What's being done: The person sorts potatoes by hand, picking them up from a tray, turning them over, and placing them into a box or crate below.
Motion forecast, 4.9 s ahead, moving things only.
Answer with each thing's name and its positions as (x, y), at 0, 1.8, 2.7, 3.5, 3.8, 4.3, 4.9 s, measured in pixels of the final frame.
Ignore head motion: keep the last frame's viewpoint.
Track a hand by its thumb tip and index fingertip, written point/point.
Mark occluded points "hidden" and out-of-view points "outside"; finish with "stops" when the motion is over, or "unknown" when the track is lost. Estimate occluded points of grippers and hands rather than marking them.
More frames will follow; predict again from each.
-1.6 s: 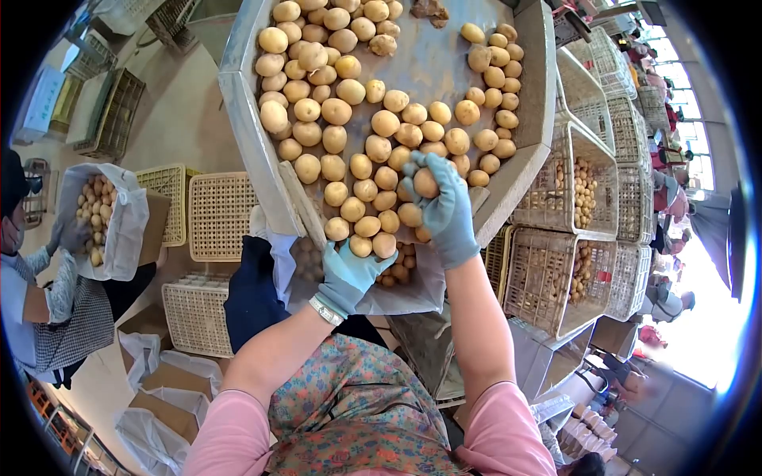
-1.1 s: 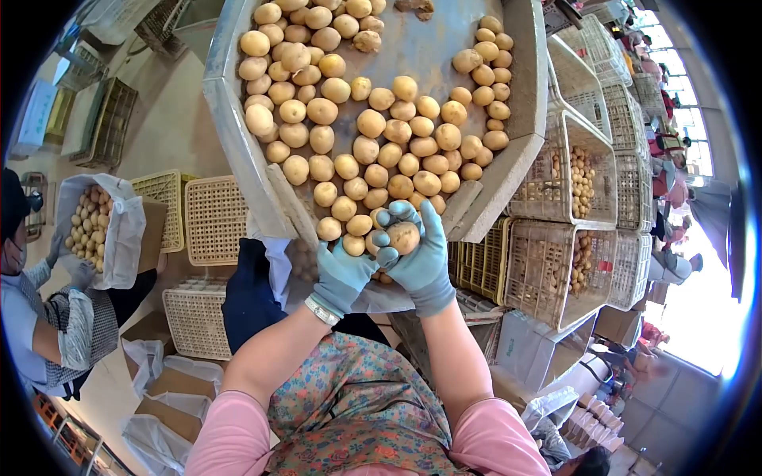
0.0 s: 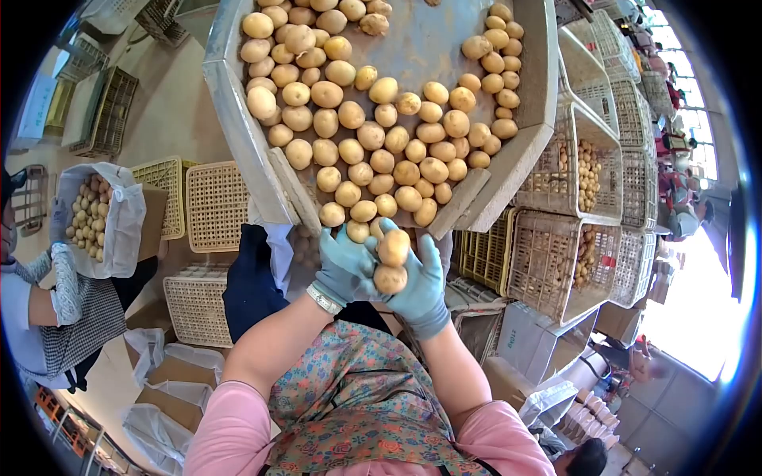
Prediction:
left hand: (331, 219)/(371, 210) (341, 230)/(355, 213) (331, 215)/(362, 202) (326, 224)/(356, 207) (329, 220)/(360, 205) (349, 219)/(372, 205) (331, 221)/(356, 202)
right hand: (428, 234)/(382, 222) (326, 171)/(361, 143) (418, 213)/(419, 196) (351, 210)/(349, 180) (400, 221)/(401, 193) (440, 314)/(451, 293) (356, 226)/(352, 195)

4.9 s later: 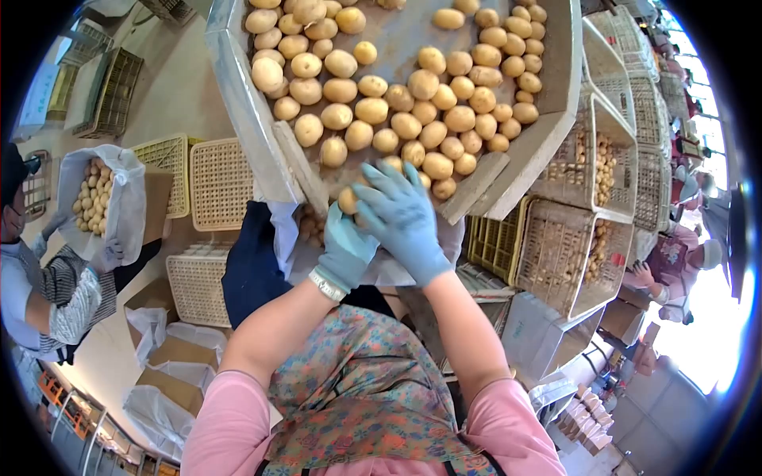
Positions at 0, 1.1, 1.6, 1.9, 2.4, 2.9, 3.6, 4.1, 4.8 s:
blemished potato: hidden hidden hidden hidden (419, 113) (419, 113) (419, 113) (432, 87) (436, 77)
rough scarred potato: hidden (386, 62) (386, 62) (386, 62) (386, 62) (386, 62) (386, 62) (386, 62) (374, 26)
left hand: (339, 200)/(366, 181) (348, 201)/(378, 189) (347, 197)/(378, 182) (341, 195)/(377, 180) (335, 196)/(364, 181) (341, 192)/(379, 179) (336, 195)/(377, 181) (368, 209)/(377, 184) (383, 215)/(380, 183)
right hand: (365, 207)/(362, 174) (326, 182)/(315, 159) (408, 267)/(420, 235) (456, 309)/(462, 295) (364, 215)/(362, 184) (434, 166)/(453, 146) (391, 244)/(388, 226) (435, 89)/(427, 81) (392, 37)/(380, 15)

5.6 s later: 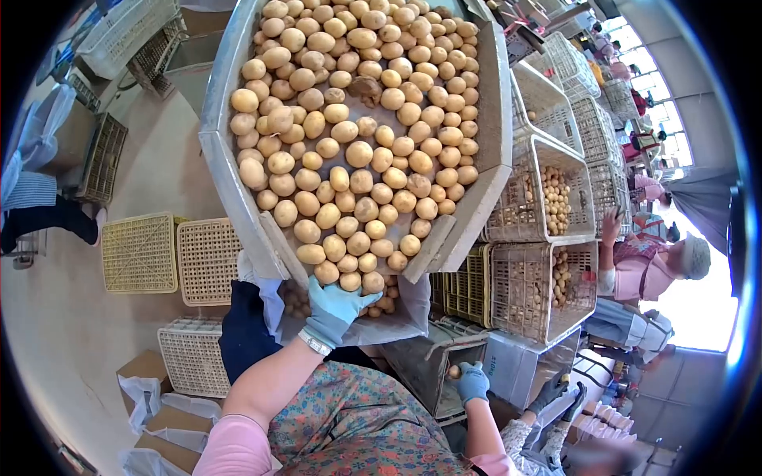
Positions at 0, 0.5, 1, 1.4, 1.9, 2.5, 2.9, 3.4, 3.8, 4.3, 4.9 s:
dark brown rotten potato: (364, 90) (364, 90) (375, 91) (369, 108) hidden hidden hidden hidden hidden hidden hidden
oval yellow potato: hidden hidden hidden hidden hidden hidden hidden hidden (359, 114) (455, 333) (478, 421)
left hand: (323, 268)/(349, 251) (359, 287)/(352, 259) (376, 291)/(352, 258) (379, 293)/(358, 259) (342, 273)/(354, 254) (326, 265)/(340, 255) (346, 273)/(361, 262) (331, 272)/(353, 250) (376, 282)/(351, 253) (379, 292)/(367, 260) (378, 299)/(365, 258)
right hand: (449, 374)/(460, 365) (387, 104)/(388, 87) (379, 89)/(392, 85) (379, 111)/(382, 98) (574, 259)/(581, 252) (369, 174)/(381, 159) (395, 315)/(381, 309) (413, 228)/(413, 202) (362, 128)/(360, 106) (489, 326)/(463, 302) (494, 413)/(483, 400)

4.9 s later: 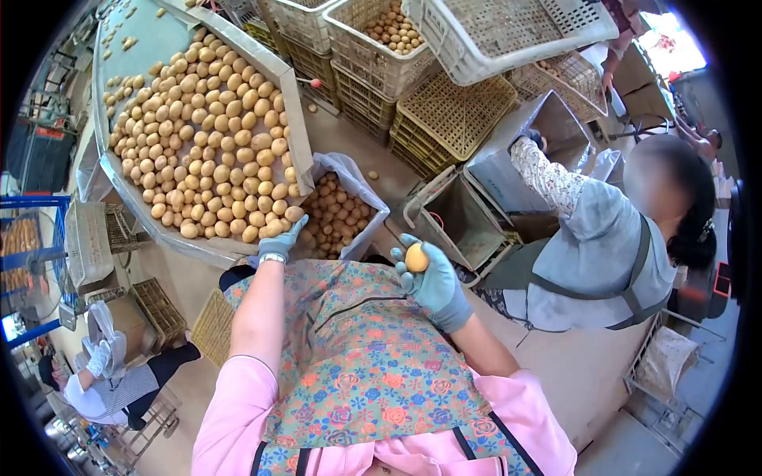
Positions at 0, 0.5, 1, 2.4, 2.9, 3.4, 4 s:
oval yellow potato: (417, 257) (415, 278) (396, 305) (403, 250) hidden hidden hidden
left hand: (307, 221)/(285, 205) (298, 219)/(286, 206) (292, 218)/(286, 204) (290, 220)/(290, 207) (256, 224)/(271, 204) (259, 232)/(273, 212) (257, 237)/(258, 226)
right hand: (429, 240)/(403, 236) (431, 259)/(399, 238) (395, 335)/(382, 261) (418, 234)/(386, 233) (374, 252)/(360, 250) (355, 274)/(350, 273) (227, 244)/(214, 232)

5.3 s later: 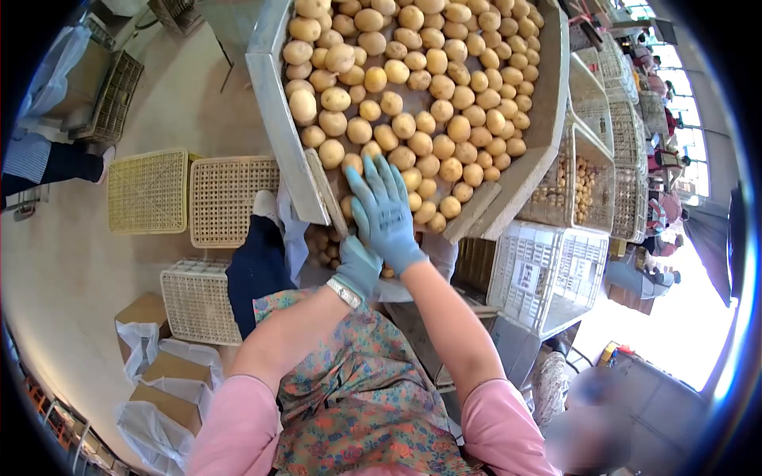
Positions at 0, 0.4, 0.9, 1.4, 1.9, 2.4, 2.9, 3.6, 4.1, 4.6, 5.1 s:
round potato with brown spots: hidden hidden hidden hidden (340, 24) (435, 241) (461, 282) (450, 287) (451, 286) (429, 289) (431, 289)
left hand: (371, 227)/(377, 212) (355, 220)/(372, 217) (357, 218)/(380, 205) (362, 215)/(378, 201) (358, 214)/(380, 203) (374, 232)/(383, 229) (387, 235)/(392, 218) (371, 223)/(384, 209) (364, 215)/(384, 207) (373, 220)/(385, 208) (355, 211)/(382, 205)
right hand: (354, 200)/(354, 166) (352, 112)/(347, 86) (382, 187)/(387, 161) (505, 116)/(488, 98) (342, 30)/(342, 20) (463, 247)/(441, 208) (475, 301)/(473, 258) (442, 299)/(443, 272) (476, 268)/(452, 271) (420, 308)/(423, 270) (453, 283)/(428, 268)

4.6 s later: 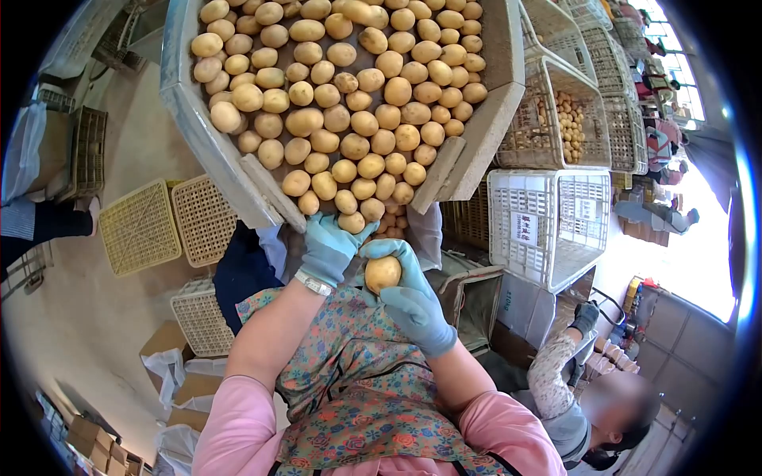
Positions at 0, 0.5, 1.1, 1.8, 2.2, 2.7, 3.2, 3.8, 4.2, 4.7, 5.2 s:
round potato with brown spots: (382, 274) (382, 273) (380, 275) (474, 280) (565, 309) (567, 301) (576, 293) (582, 292) (580, 297) hidden hidden
left hand: (330, 207)/(344, 191) (313, 202)/(342, 188) (312, 201)/(344, 185) (347, 216)/(351, 188) (325, 182)/(346, 182) (325, 187)/(342, 185) (330, 182)/(346, 180) (322, 184)/(338, 181) (329, 179)/(345, 176) (320, 188)/(337, 185) (346, 208)/(361, 181)
right hand: (375, 296)/(373, 253) (404, 264)/(376, 251) (397, 261)/(373, 254) (493, 263)/(478, 263) (566, 310)/(572, 298) (567, 309)/(570, 302) (576, 296)/(578, 294) (584, 298)/(584, 295) (582, 303)/(583, 298) (552, 297)/(554, 298) (548, 305)/(552, 298)

